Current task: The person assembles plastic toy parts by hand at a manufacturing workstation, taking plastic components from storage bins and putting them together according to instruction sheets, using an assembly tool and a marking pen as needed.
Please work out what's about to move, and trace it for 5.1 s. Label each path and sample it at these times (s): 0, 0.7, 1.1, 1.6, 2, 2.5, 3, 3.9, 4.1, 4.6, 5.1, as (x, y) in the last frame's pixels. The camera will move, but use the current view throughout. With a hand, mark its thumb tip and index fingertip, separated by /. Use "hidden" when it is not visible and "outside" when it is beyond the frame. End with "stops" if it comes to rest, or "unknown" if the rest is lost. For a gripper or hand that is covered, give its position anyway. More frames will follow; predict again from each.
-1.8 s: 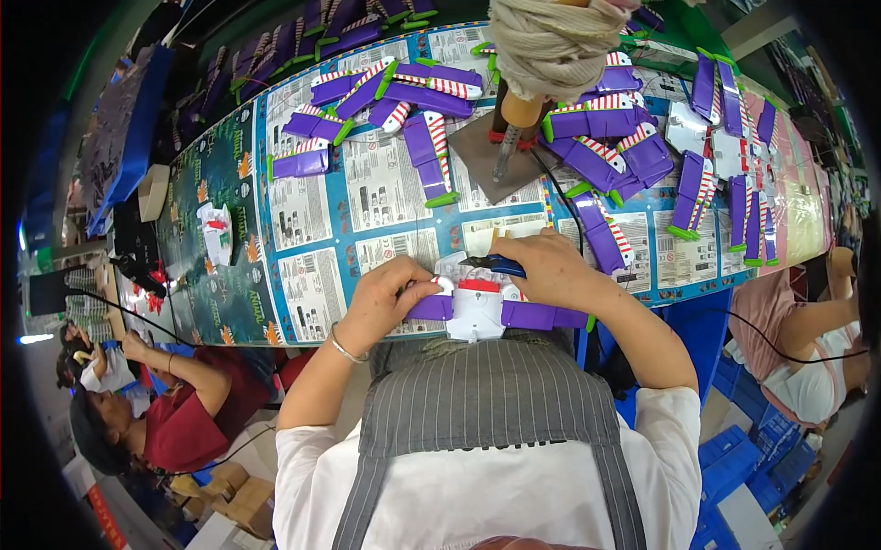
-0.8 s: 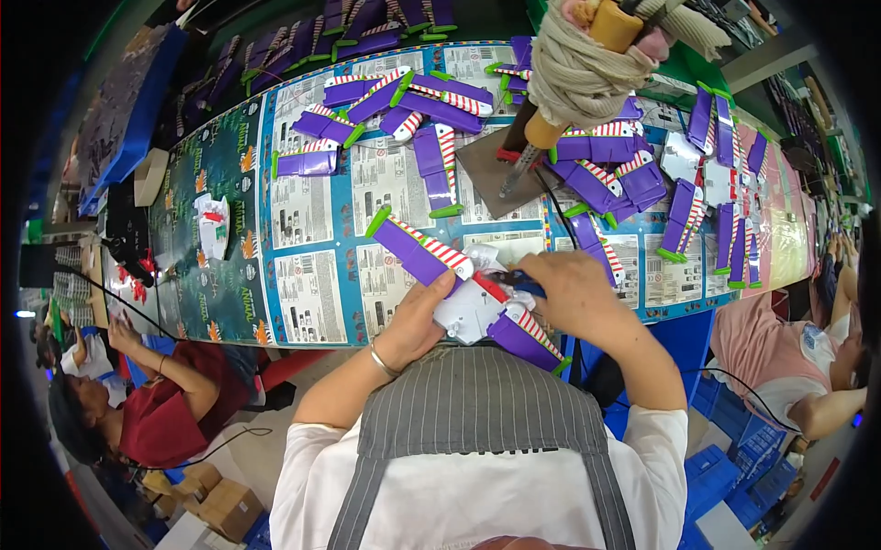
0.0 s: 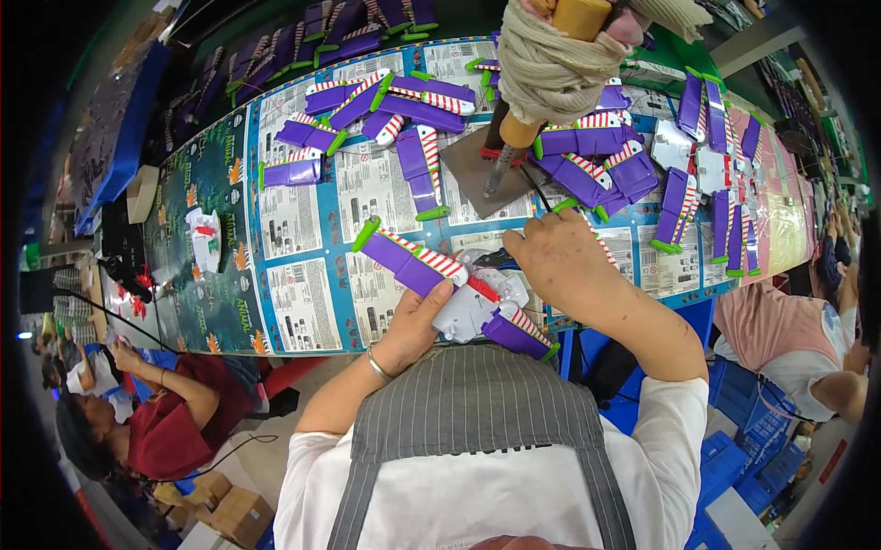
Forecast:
white toy body with two purple wings: (467, 308) (478, 240) (479, 245) (481, 247) (482, 248) (492, 320) (492, 320) (492, 320) (586, 320) (744, 177) (744, 177)
blue-handled pliers: (497, 257) (520, 209) (517, 211) (516, 211) (517, 211) (542, 272) (519, 271) (512, 292) (634, 296) (779, 205) (612, 258)
white toy body with red stripe: (205, 239) (205, 239) (205, 239) (205, 239) (205, 239) (205, 239) (335, 267) (387, 278) (376, 282) (403, 286) (424, 271)
purple toy wing with green tip: (606, 252) (606, 252) (606, 252) (606, 252) (606, 252) (606, 252) (606, 252) (606, 252) (606, 252) (606, 252) (620, 262)
left hand: (448, 283)/(459, 266) (439, 195)/(461, 194) (437, 200)/(459, 197) unknown
right hand: (536, 261)/(529, 249) (536, 222)/(526, 207) (537, 220)/(523, 208) (537, 223)/(523, 207) (537, 231)/(522, 205) (569, 268)/(556, 254) (548, 281)/(546, 268) (522, 309)/(521, 280) (623, 295)/(619, 276) (769, 202)/(771, 195) (597, 272)/(614, 251)

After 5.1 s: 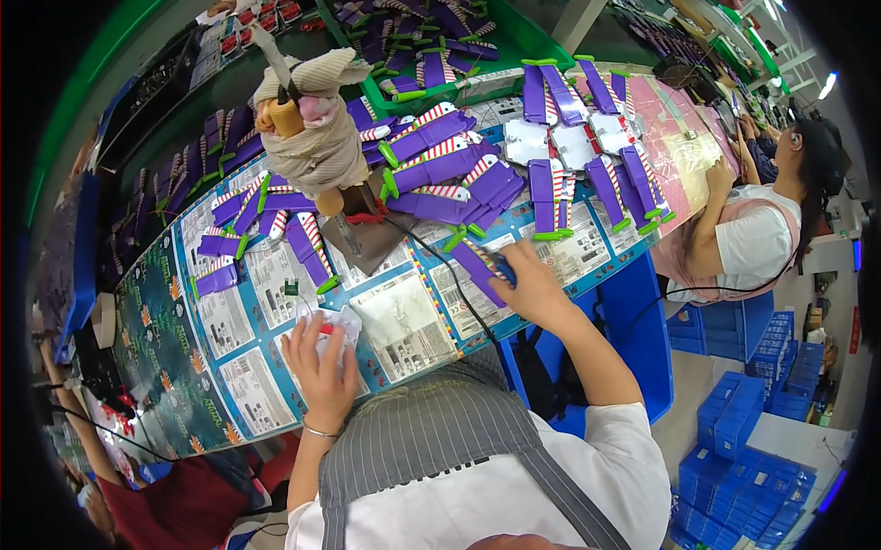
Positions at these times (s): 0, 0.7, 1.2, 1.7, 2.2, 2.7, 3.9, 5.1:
blue-handled pliers: (502, 267) (428, 356) (432, 357) (397, 367) (422, 337) (419, 315) (397, 270) (401, 259)
white toy body with red stripe: (332, 334) (318, 345) (313, 333) (337, 345) (340, 354) (325, 327) (315, 285) (318, 266)
purple toy wing with green tip: (479, 269) (391, 395) (376, 388) (388, 312) (376, 359) (373, 339) (370, 323) (382, 300)
left hand: (345, 349)/(342, 327) (371, 370)/(392, 337) (338, 362)/(332, 334) (349, 351)/(321, 312) (360, 354)/(344, 309) (340, 356)/(342, 310) (353, 306)/(344, 281) (354, 291)/(337, 270)
right hand: (494, 285)/(502, 260) (400, 373)/(394, 349) (414, 382)/(394, 364) (406, 350)/(393, 344) (415, 350)/(387, 329) (408, 327)/(391, 297) (424, 264)/(417, 260) (421, 265)/(414, 250)

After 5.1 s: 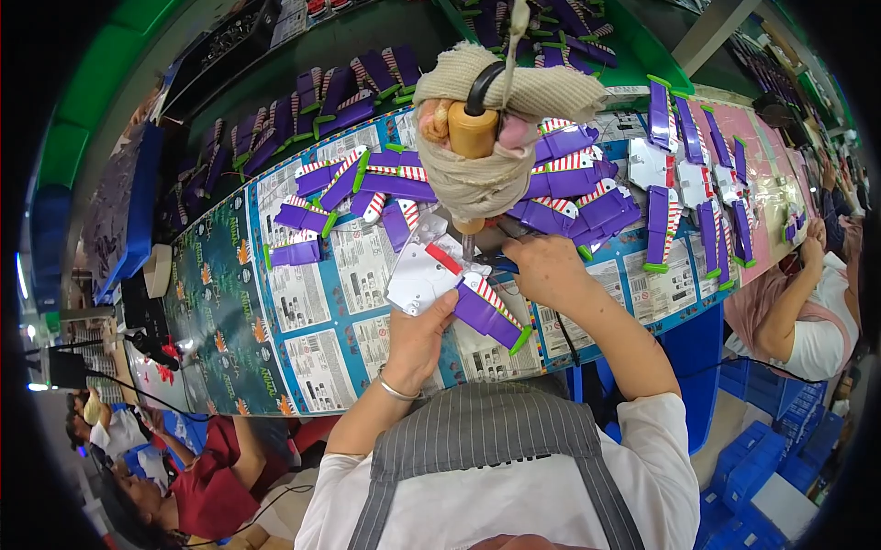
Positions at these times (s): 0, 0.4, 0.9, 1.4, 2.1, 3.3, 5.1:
blue-handled pliers: (501, 263) (500, 264) (502, 262) (525, 323) (520, 329) (500, 339) (491, 305)
white toy body with red stripe: (428, 271) (429, 273) (425, 277) (442, 370) (442, 370) (442, 370) (472, 352)
purple toy wing with green tip: (490, 315) (491, 314) (494, 313) (507, 382) (507, 382) (507, 382) (524, 375)
purple toy wing with green tip: (295, 252) (295, 252) (295, 252) (302, 253) (410, 385) (410, 358) (414, 307)
left hand: (453, 294)/(436, 266) (455, 295)/(435, 265) (457, 296)/(439, 267) (312, 259)/(298, 244) (407, 387)/(387, 351) (411, 346)/(409, 335) (451, 330)/(461, 314)
right hand: (520, 272)/(516, 256) (520, 272)/(517, 257) (524, 268)/(517, 255) (548, 315)/(547, 315) (546, 322)/(541, 321) (530, 334)/(525, 328) (525, 298)/(520, 290)

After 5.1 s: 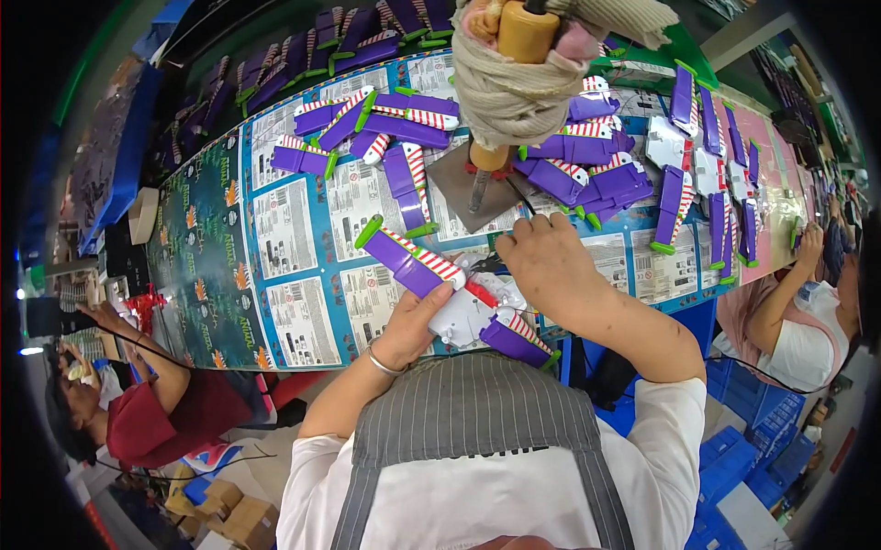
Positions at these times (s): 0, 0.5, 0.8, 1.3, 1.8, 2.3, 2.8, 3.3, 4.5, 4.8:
blue-handled pliers: (490, 264) (498, 231) (502, 221) (501, 221) (502, 225) (499, 246) (504, 268) (510, 293) hidden hidden
white toy body with red stripe: (468, 311) (467, 274) (474, 259) (473, 259) (473, 260) (478, 293) (483, 333) (473, 348) hidden hidden
purple toy wing with green tip: (520, 341) (537, 316) (543, 300) (544, 300) (545, 300) (540, 331) (543, 349) (529, 371) hidden hidden
purple toy wing with green tip: (407, 260) (405, 223) (406, 205) (404, 207) (402, 210) (412, 236) (415, 283) (414, 289) hidden hidden
left hand: (445, 287)/(455, 272) (430, 238)/(447, 230) (426, 220)/(447, 212) unknown
right hand: (527, 261)/(523, 252) (527, 231)/(519, 222) (530, 233)/(516, 216) (527, 227)/(512, 215) (524, 237)/(515, 220) (528, 257)/(521, 246) (531, 290)/(528, 281) (544, 299)/(536, 287) (764, 216)/(773, 206) (753, 198)/(750, 190)

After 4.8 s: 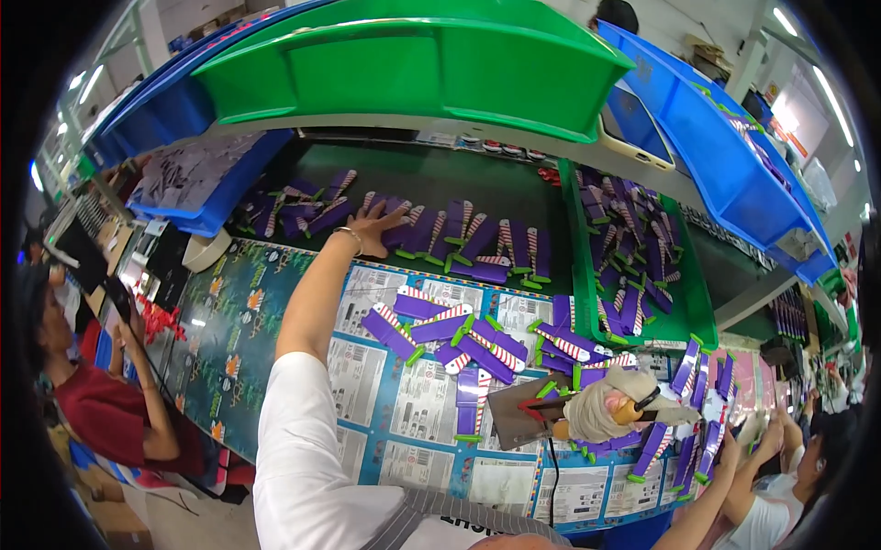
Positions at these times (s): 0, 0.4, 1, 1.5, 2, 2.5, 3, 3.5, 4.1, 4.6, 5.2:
blue-handled pliers: hidden hidden (669, 321) (597, 265) (543, 229) (570, 284) (600, 358) (627, 443) (572, 487) hidden hidden
bunch of purple toy wings: (454, 234) (484, 240) (482, 238) (486, 236) (485, 239) (513, 239) (633, 286) (643, 292) (643, 292) hidden hidden
purple toy wing with green tip: (480, 269) (480, 269) (480, 269) (480, 269) (480, 269) (496, 274) (509, 279) (521, 282) hidden hidden hidden
left hand: (380, 254)/(406, 211) (385, 232)/(420, 202) (388, 199)/(383, 170) (436, 224)/(429, 223) (463, 224)/(439, 198) (492, 234)/(472, 211) (634, 278)/(609, 227) (502, 283)/(521, 258) (532, 281)/(536, 259) outside outside
right hand: (725, 427)/(724, 420) (724, 432)/(729, 429) (650, 328)/(645, 311) (548, 232)/(555, 229) (521, 232)/(532, 244) (516, 230)/(510, 227) (643, 273)/(646, 262) (617, 436)/(632, 414) (570, 494)/(574, 476) (549, 483)/(533, 487) (427, 527)/(409, 538)

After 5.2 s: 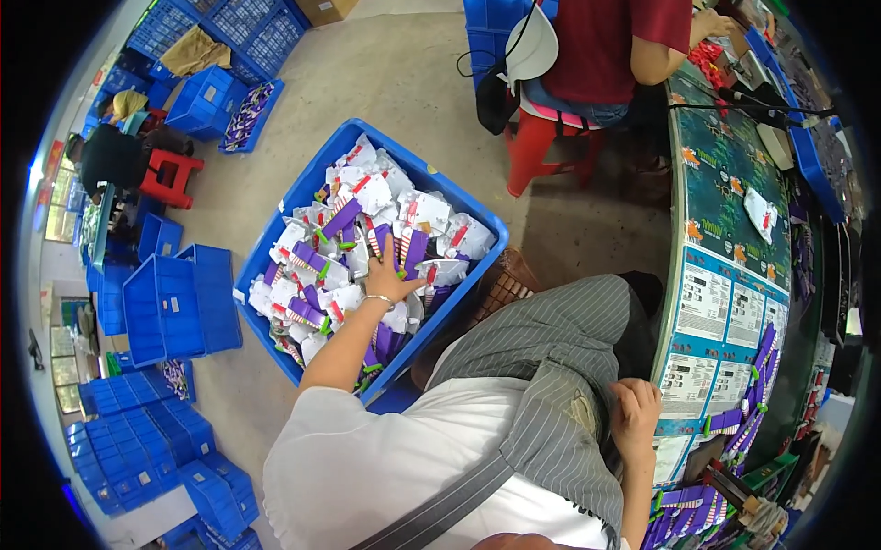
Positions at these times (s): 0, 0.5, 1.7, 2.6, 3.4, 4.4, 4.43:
bunch of white toy bodies with single wings: (409, 234) (414, 231) (408, 233) (474, 189) (755, 357) (748, 346) (748, 346)
left hand: (423, 284)/(384, 235) (421, 282)/(401, 230) (406, 271)/(385, 227) (462, 257)/(448, 152) (750, 374)/(783, 342) (366, 209)/(341, 168) (364, 210)/(341, 168)
right hand: (623, 401)/(617, 386) (632, 378)/(628, 365) (632, 378)/(626, 365) (617, 363)/(616, 355) (669, 410)/(669, 406) (680, 416)/(681, 406) (679, 416)/(681, 405)

